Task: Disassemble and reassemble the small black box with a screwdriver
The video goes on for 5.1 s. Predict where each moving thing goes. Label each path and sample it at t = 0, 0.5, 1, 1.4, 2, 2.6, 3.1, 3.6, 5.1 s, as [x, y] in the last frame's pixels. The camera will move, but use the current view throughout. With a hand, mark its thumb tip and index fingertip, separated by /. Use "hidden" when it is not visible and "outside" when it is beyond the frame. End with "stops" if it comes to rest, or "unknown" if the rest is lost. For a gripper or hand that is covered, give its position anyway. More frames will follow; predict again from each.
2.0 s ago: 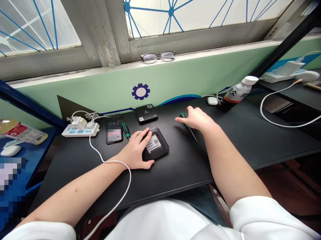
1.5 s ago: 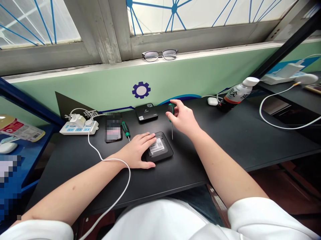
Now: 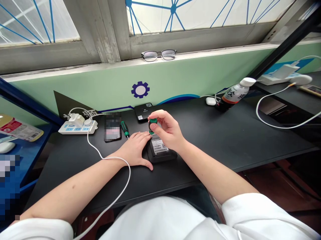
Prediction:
green and black screwdriver: [152, 125] [152, 126] [151, 125] [154, 124] [153, 123] [152, 123] [155, 121] stops
left hand: [154, 171]/[154, 137] [154, 170]/[153, 138] [154, 171]/[153, 137] [155, 171]/[154, 134] [150, 147]/[152, 136] [150, 146]/[151, 136] stops
right hand: [151, 124]/[149, 119] [155, 125]/[152, 124] [159, 121]/[147, 120] [150, 128]/[154, 119] [150, 126]/[154, 119] [159, 121]/[148, 116] [153, 123]/[153, 113] [155, 121]/[157, 112] [153, 124]/[155, 110]

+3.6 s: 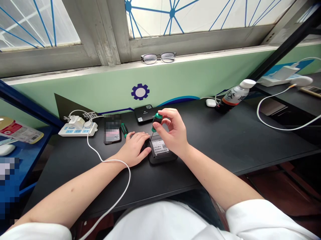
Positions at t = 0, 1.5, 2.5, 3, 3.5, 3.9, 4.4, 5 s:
right hand: [155, 123]/[157, 114] [153, 126]/[155, 113] [153, 128]/[155, 115] [153, 128]/[153, 117] [151, 129]/[152, 118] [150, 130]/[150, 117] [153, 127]/[156, 114] [156, 127]/[150, 116]

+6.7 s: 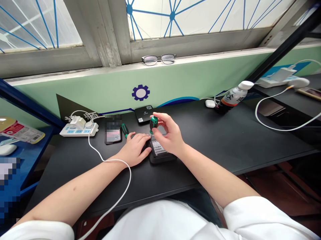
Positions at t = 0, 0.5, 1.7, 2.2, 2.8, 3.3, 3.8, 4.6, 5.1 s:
small black box with white label: [161, 148] [162, 148] [162, 148] [162, 148] [163, 148] [162, 148] [162, 146] [157, 139] [156, 138]
green and black screwdriver: [153, 123] [154, 125] [153, 125] [154, 123] [160, 120] [165, 117] [164, 122] [152, 133] [152, 133]
left hand: [149, 147]/[152, 139] [149, 147]/[152, 139] [149, 147]/[152, 139] [149, 147]/[152, 140] [149, 150]/[151, 144] [144, 140]/[143, 131] [154, 162]/[156, 141] [150, 152]/[154, 139] [149, 152]/[153, 151]
right hand: [155, 128]/[152, 114] [154, 129]/[151, 116] [154, 128]/[150, 115] [153, 129]/[156, 112] [157, 124]/[164, 109] [163, 121]/[171, 107] [161, 124]/[163, 111] [158, 133]/[148, 123] [160, 130]/[147, 126]

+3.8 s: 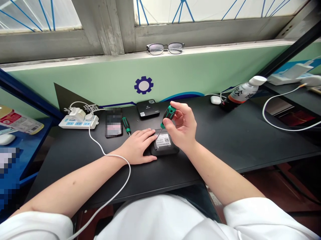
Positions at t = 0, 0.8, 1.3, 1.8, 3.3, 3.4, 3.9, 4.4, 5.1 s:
small black box with white label: [164, 142] [159, 135] stops
green and black screwdriver: [168, 117] [156, 128] [156, 128] [158, 126] [157, 125] [158, 126] [158, 125] [160, 122] [160, 123]
left hand: [155, 158]/[157, 137] [151, 147]/[155, 135] [151, 148]/[154, 147] [151, 147]/[154, 147] [149, 146]/[155, 145] [150, 146]/[156, 145] [150, 146]/[155, 146] stops
right hand: [165, 119]/[168, 106] [161, 128]/[151, 118] [163, 126]/[150, 121] [154, 133]/[160, 122] [153, 133]/[157, 120] [158, 130]/[158, 119] [155, 130]/[158, 117] [157, 128]/[163, 113] [157, 127]/[159, 117]

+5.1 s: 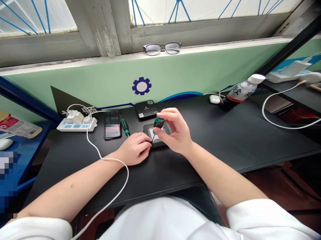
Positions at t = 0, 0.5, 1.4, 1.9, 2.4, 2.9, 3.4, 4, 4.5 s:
green and black screwdriver: [157, 124] [153, 127] [154, 125] [156, 123] [162, 119] [176, 111] [176, 108] [169, 109] [167, 113]
left hand: [148, 146]/[152, 148] [148, 146]/[153, 147] [146, 144]/[151, 146] [146, 144]/[151, 146] [149, 149]/[155, 146] [141, 136]/[143, 125] [148, 143]/[152, 135] stops
right hand: [155, 129]/[156, 118] [152, 132]/[150, 119] [157, 128]/[150, 117] [153, 128]/[155, 110] [159, 123]/[164, 108] [172, 112]/[182, 99] [171, 110]/[178, 100] [166, 112]/[169, 101] [169, 112]/[164, 104]

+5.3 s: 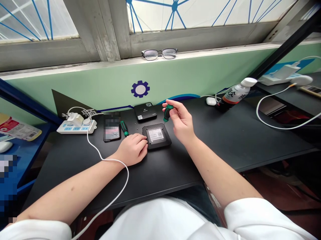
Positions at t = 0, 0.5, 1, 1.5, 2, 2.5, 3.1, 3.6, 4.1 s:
left hand: [145, 145]/[148, 145] [144, 142]/[147, 144] [144, 142]/[146, 143] [144, 142]/[146, 143] [144, 142]/[147, 143] [144, 142]/[146, 143] [144, 142]/[147, 143] [144, 142]/[146, 144] [148, 149]/[153, 136]
right hand: [171, 110]/[165, 103] [167, 113]/[170, 110] [171, 111]/[163, 105] [163, 115]/[168, 109] [175, 111]/[166, 107] [169, 114]/[166, 103] [167, 114]/[166, 103] [170, 112]/[173, 102] [168, 113]/[175, 104]

